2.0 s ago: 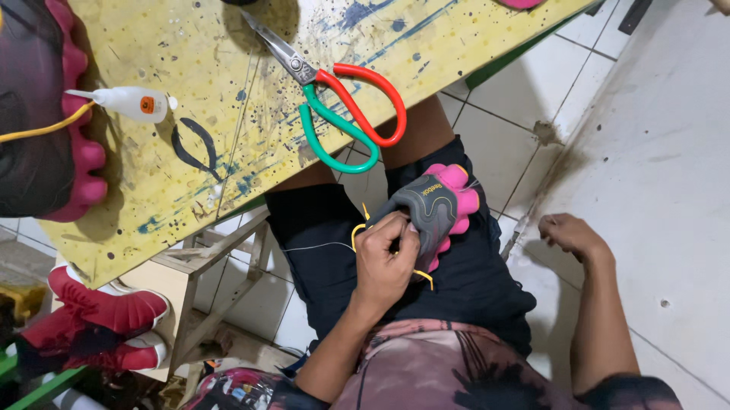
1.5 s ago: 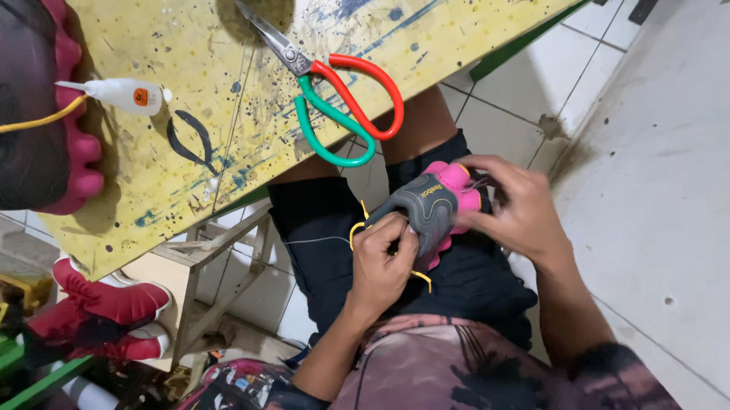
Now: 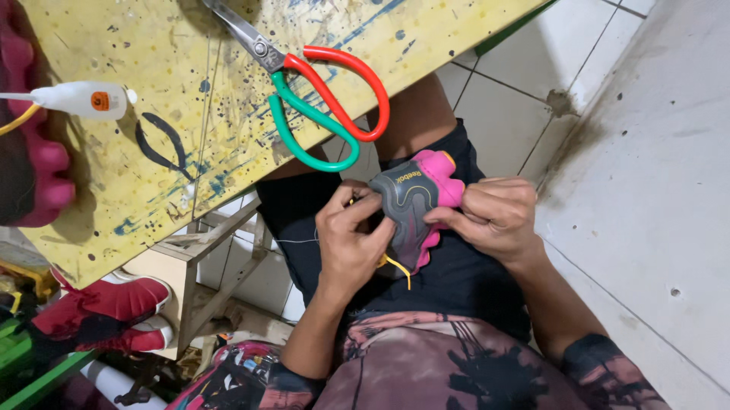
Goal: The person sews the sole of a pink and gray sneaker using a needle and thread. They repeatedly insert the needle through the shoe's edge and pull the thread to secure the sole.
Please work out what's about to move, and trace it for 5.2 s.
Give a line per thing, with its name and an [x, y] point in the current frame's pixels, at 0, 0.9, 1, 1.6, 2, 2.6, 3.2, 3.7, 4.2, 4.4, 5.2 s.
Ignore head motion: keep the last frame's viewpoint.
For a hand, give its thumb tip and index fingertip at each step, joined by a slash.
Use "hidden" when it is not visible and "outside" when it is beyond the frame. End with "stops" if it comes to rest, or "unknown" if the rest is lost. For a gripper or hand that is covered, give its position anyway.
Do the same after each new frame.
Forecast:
gray and pink Reebok sneaker: [413, 203] [414, 205] [411, 205] [396, 229] [396, 233] [412, 220] [413, 205] [418, 208] [421, 211] [416, 211] [422, 209]
sewing awl needle with wooden handle: hidden [538, 177] [526, 185] [493, 270] [492, 278] [494, 246] [494, 199] [485, 198] hidden hidden hidden
thin white sewing thread: [301, 240] [316, 237] [317, 239] [310, 241] [310, 243] [311, 242] [311, 242] [311, 242] [298, 247] [305, 243] [310, 236]
dark pink sewing thread: hidden [485, 176] [482, 178] [456, 192] [456, 192] hidden hidden hidden hidden hidden hidden
left hand: [392, 209]/[390, 208] [395, 222]/[421, 214] [423, 222]/[422, 217] [414, 268]/[412, 261] [413, 273]/[410, 261] [433, 252]/[431, 238] [437, 227]/[419, 238] [439, 236]/[421, 243] [378, 264]/[389, 269] [401, 221]/[406, 227] [414, 224]/[409, 240]
right hand: [425, 205]/[488, 227] [521, 153]/[524, 142] [534, 162]/[527, 137] [469, 257]/[448, 242] [468, 263]/[441, 248] [482, 237]/[456, 226] [475, 198]/[438, 162] [462, 205]/[458, 176] [475, 202]/[485, 197] [468, 201]/[474, 190] [474, 199]/[468, 179]

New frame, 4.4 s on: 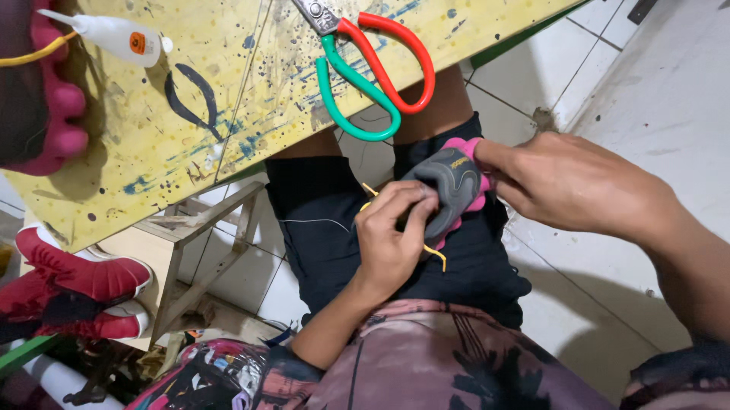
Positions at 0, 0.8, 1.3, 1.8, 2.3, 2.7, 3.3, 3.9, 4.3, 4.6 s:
gray and pink Reebok sneaker: [443, 189] [446, 190] [457, 185] [449, 188] [449, 187] [445, 186] [445, 187] [439, 186] [433, 187] [432, 187]
sewing awl needle with wooden handle: hidden hidden hidden [547, 233] [537, 200] [530, 176] hidden hidden hidden hidden
thin white sewing thread: [319, 221] [323, 216] [330, 208] [331, 213] [331, 213] [329, 213] [327, 211] [327, 213] [341, 256] [304, 223]
left hand: [430, 197]/[434, 203] [439, 203]/[433, 218] [446, 197]/[451, 193] [434, 202]/[422, 223] [432, 207]/[412, 232] [434, 205]/[416, 234] [425, 207]/[408, 232] [428, 214]/[427, 223] [237, 300]/[281, 328] [402, 225]/[389, 221]
right hand: [493, 183]/[498, 173] [495, 183]/[491, 164] [507, 173]/[550, 200] [563, 201]/[563, 193] [567, 226]/[535, 181] [494, 162]/[482, 142] [514, 217]/[529, 226] [457, 193]/[484, 167] [455, 191]/[522, 197] [453, 185]/[508, 202]

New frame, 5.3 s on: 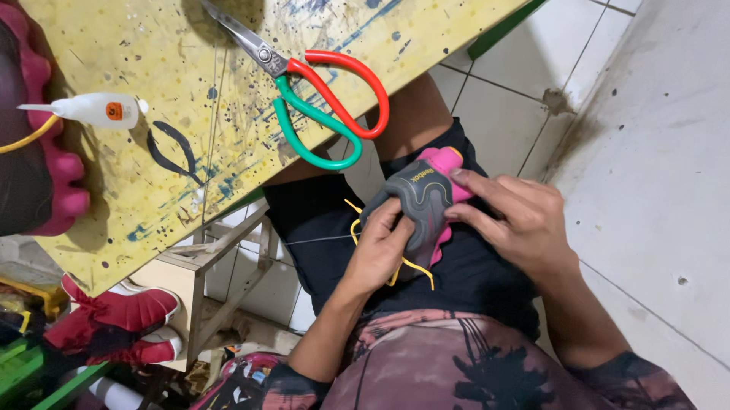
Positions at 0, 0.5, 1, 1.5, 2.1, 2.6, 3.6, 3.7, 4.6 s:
gray and pink Reebok sneaker: [419, 200] [421, 201] [416, 204] [406, 216] [395, 227] [400, 227] [420, 203] stops
sewing awl needle with wooden handle: hidden hidden hidden hidden [484, 262] [490, 263] [494, 202] [494, 203] [466, 192]
thin white sewing thread: [319, 239] [320, 241] [319, 238] [316, 240] [310, 244] [312, 246] [312, 245] [312, 245] [300, 254]
left hand: [414, 213]/[427, 203] [424, 209]/[434, 200] [408, 215]/[419, 212] [418, 249]/[412, 248] [408, 263]/[405, 258] [414, 264]/[414, 254] [438, 225]/[429, 237] [437, 225]/[426, 241] [393, 245]/[391, 246]
right hand: [449, 205]/[453, 175] [451, 206]/[479, 199] [445, 215]/[464, 196] [524, 223]/[497, 200] [465, 252]/[441, 237] [468, 249]/[442, 235] [479, 204]/[446, 166] [474, 204]/[445, 166] [465, 199]/[477, 191]

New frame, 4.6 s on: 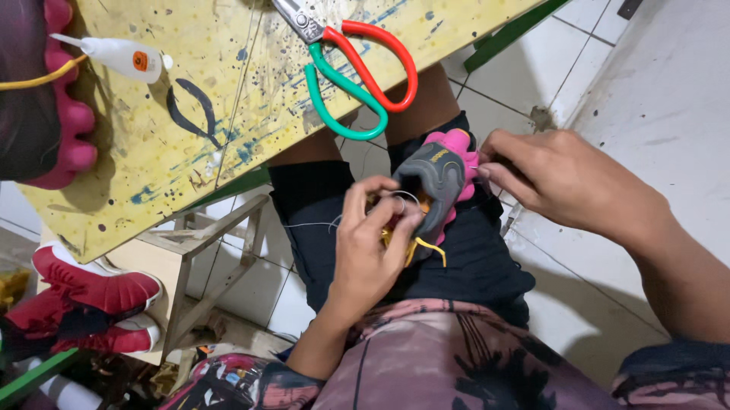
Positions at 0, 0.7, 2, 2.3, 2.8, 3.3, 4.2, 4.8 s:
gray and pink Reebok sneaker: [435, 182] [436, 178] [445, 177] [445, 177] [443, 176] [444, 179] [432, 189] [428, 198]
sewing awl needle with wooden handle: [484, 169] hidden hidden hidden hidden [598, 188] [505, 169] [518, 183]
thin white sewing thread: [315, 223] [324, 221] [328, 221] [333, 222] [331, 221] [333, 222] [329, 225] [328, 227]
left hand: [413, 214]/[410, 216] [433, 196]/[432, 203] [438, 195]/[442, 193] [430, 199]/[443, 191] [432, 198]/[434, 203] [434, 204]/[437, 206] [414, 218]/[425, 228] [415, 234]/[424, 239]
right hand: [483, 175]/[493, 169] [484, 171]/[484, 162] [516, 159]/[544, 153] [543, 168]/[536, 170] [529, 169]/[524, 181] [570, 196]/[581, 165] [477, 172]/[453, 164] [476, 171]/[471, 131]

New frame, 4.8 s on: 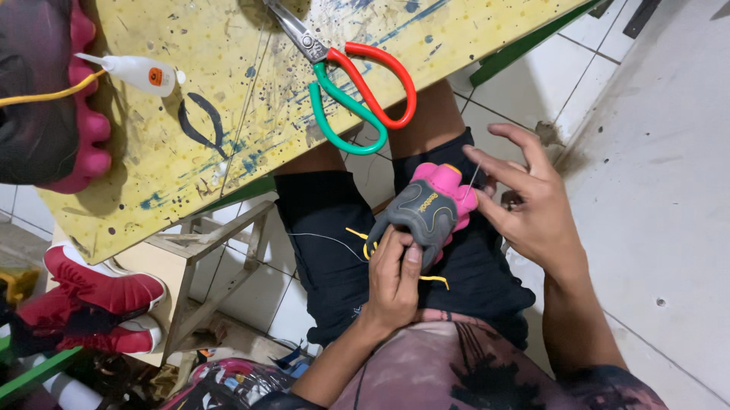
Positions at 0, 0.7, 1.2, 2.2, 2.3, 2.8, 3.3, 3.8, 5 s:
gray and pink Reebok sneaker: [424, 212] [426, 197] [431, 199] [431, 197] [431, 195] [440, 192] [437, 198] [424, 202] [424, 192]
sewing awl needle with wooden handle: [512, 200] hidden hidden hidden hidden hidden hidden hidden [501, 219]
dark pink sewing thread: hidden [490, 197] hidden hidden hidden hidden hidden hidden [483, 172]
left hand: [411, 247]/[420, 252] [413, 222]/[401, 244] [420, 224]/[401, 250] [421, 227]/[413, 242] [415, 238]/[407, 254] [427, 212]/[435, 214] [425, 219]/[438, 209] [417, 220]/[433, 217] [439, 214]/[437, 197]
right hand: [472, 187]/[467, 149] [556, 241]/[552, 249] [440, 241]/[471, 158] [438, 217]/[482, 218] [438, 215]/[480, 218] [462, 218]/[483, 178] [456, 208]/[485, 204] [441, 211]/[467, 201] [485, 204]/[465, 189]

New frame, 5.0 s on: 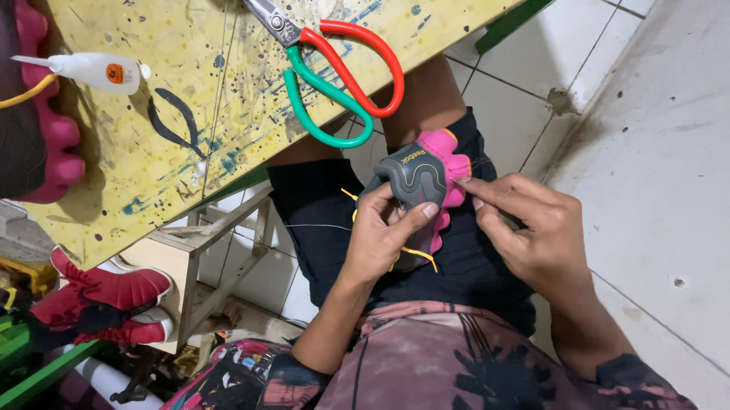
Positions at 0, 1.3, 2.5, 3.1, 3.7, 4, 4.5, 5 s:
thin white sewing thread: [318, 225] [307, 230] [301, 225] [312, 224] [309, 225] [309, 223] [313, 223] [316, 224]
left hand: [435, 208]/[434, 189] [426, 202]/[422, 202] [399, 205]/[410, 201] [416, 211]/[412, 212] [403, 207]/[405, 220] [405, 205]/[412, 216] [417, 194]/[422, 191] [413, 194]/[414, 187]
right hand: [484, 197]/[462, 182] [457, 190]/[441, 145] [472, 178]/[477, 177] [460, 179]/[476, 174] [452, 178]/[469, 159] [447, 178]/[461, 164] [479, 171]/[492, 182] [499, 167]/[534, 147]

